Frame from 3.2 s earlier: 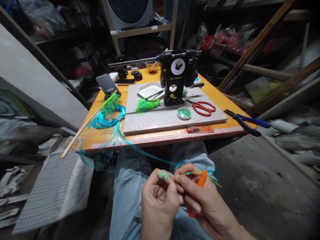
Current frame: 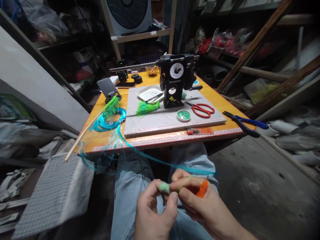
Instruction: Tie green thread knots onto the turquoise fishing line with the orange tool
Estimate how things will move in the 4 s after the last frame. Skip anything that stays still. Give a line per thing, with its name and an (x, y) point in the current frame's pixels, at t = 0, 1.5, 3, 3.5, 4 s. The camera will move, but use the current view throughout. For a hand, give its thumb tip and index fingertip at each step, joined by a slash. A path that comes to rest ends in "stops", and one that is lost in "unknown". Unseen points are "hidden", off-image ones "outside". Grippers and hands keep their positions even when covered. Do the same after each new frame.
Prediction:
short green thread: (182, 186) (185, 179) (173, 177) (181, 179) (186, 170)
left hand: (178, 193)/(174, 196) (171, 192)/(169, 188) (166, 188)/(168, 197) (170, 192)/(169, 196) (166, 193)/(167, 190)
right hand: (180, 188)/(171, 184) (174, 184)/(172, 186) (178, 184)/(171, 184) (173, 183)/(170, 185) (176, 182)/(171, 183)

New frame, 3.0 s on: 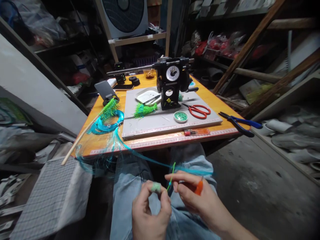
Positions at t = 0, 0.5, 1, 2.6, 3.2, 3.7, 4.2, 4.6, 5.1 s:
orange pointed tool: (199, 188) (200, 189) (203, 190) (195, 191) (194, 113) (189, 111) (201, 170) (203, 174) (201, 178)
short green thread: (171, 179) (179, 180) (183, 171) (176, 175) (156, 170) (159, 170) (172, 181) stops
left hand: (164, 189)/(166, 198) (168, 194)/(167, 198) (165, 194)/(166, 191) (158, 181)/(165, 180) (162, 173)/(155, 168) (162, 172)/(159, 177) (171, 183)/(167, 195) (172, 186)/(168, 198) (173, 183)/(169, 190)
right hand: (176, 186)/(169, 185) (171, 184)/(169, 187) (174, 184)/(169, 185) (167, 192)/(167, 199) (184, 114)/(182, 116) (181, 112)/(179, 114) (172, 174)/(167, 177) (174, 179)/(167, 181) (172, 185)/(163, 175)

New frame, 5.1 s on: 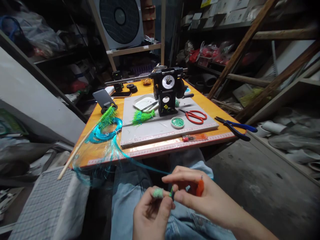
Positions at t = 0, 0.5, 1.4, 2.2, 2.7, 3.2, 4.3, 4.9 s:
orange pointed tool: (200, 187) (205, 187) (196, 189) (197, 203) (208, 215) (198, 202) (197, 200) (194, 203)
short green thread: (171, 193) (168, 195) (162, 197) (162, 195) (169, 190) (167, 191) (168, 196) (166, 196)
left hand: (172, 194)/(169, 201) (168, 194)/(166, 192) (165, 194)/(153, 176) (157, 196)/(146, 183) (165, 193)/(167, 194) (165, 197)/(171, 198) (165, 198)/(169, 200) (163, 198)/(164, 202)
right hand: (171, 196)/(162, 185) (180, 192)/(180, 197) (167, 197)/(172, 191) (175, 191)/(168, 189) (189, 190)/(174, 183) (172, 196)/(168, 204) (169, 195)/(174, 205) (169, 195)/(171, 205)

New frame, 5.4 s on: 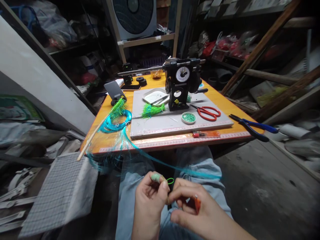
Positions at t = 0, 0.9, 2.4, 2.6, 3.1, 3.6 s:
orange pointed tool: (198, 205) (198, 205) (193, 195) (189, 190) (194, 195) (198, 196)
short green thread: (170, 182) (168, 184) (170, 189) (172, 186) (176, 191) (175, 187)
left hand: (168, 179)/(165, 187) (165, 179)/(162, 188) (167, 186)/(165, 189) (168, 190)/(169, 195) (174, 194)/(171, 195) (170, 189)/(172, 195)
right hand: (166, 217)/(167, 212) (168, 211)/(172, 220) (183, 194)/(168, 191) (185, 191)/(168, 184) (183, 197)/(174, 188) (189, 194)/(172, 182)

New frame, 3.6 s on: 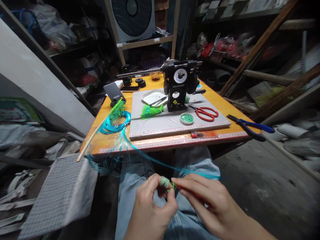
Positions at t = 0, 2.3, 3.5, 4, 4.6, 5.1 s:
orange pointed tool: (195, 195) hidden (198, 187) (256, 122) (215, 113) (206, 206)
short green thread: (174, 186) (165, 179) (173, 186) (175, 176) (167, 173) (169, 182)
blue-handled pliers: (249, 126) hidden (196, 191) (249, 122) (245, 124) (245, 124)
red-handled scissors: (203, 113) (203, 113) (203, 113) (203, 113) (207, 111) (202, 211)
left hand: (168, 188)/(170, 195) (163, 182)/(160, 195) (173, 197)/(186, 218) (172, 182)/(180, 189) (164, 181)/(172, 200) (166, 191)/(178, 212)

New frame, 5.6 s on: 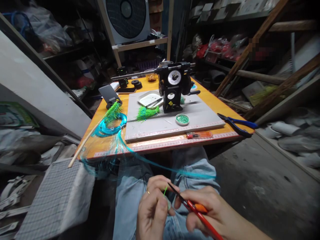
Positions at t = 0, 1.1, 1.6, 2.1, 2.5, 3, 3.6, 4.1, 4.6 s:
orange pointed tool: (200, 208) (205, 183) (193, 199) (191, 199) (191, 199) (196, 174) (211, 169) (191, 188) (202, 170)
short green thread: (166, 190) (167, 185) (173, 191) (173, 192) (173, 192) (169, 189) (156, 175) (164, 171) (174, 167)
red-handled scissors: (196, 213) (199, 111) stops
red-orange lighter: (199, 135) (192, 182) (184, 191) (181, 192) (181, 191) (187, 181) (202, 137) stops
left hand: (163, 196)/(172, 219) (165, 191)/(176, 212) (171, 199)/(180, 221) (170, 199)/(178, 221) (170, 198)/(178, 220) (166, 195)/(174, 216) (156, 179)/(164, 182) (165, 173)/(170, 168) (164, 171)/(166, 175)
right hand: (179, 223)/(180, 223) (191, 185)/(188, 188) (179, 173)/(182, 204) (177, 174)/(181, 205) (176, 175)/(181, 205) (186, 165)/(177, 180) (199, 154)/(188, 145) (170, 182)/(170, 189) (180, 164)/(179, 170)

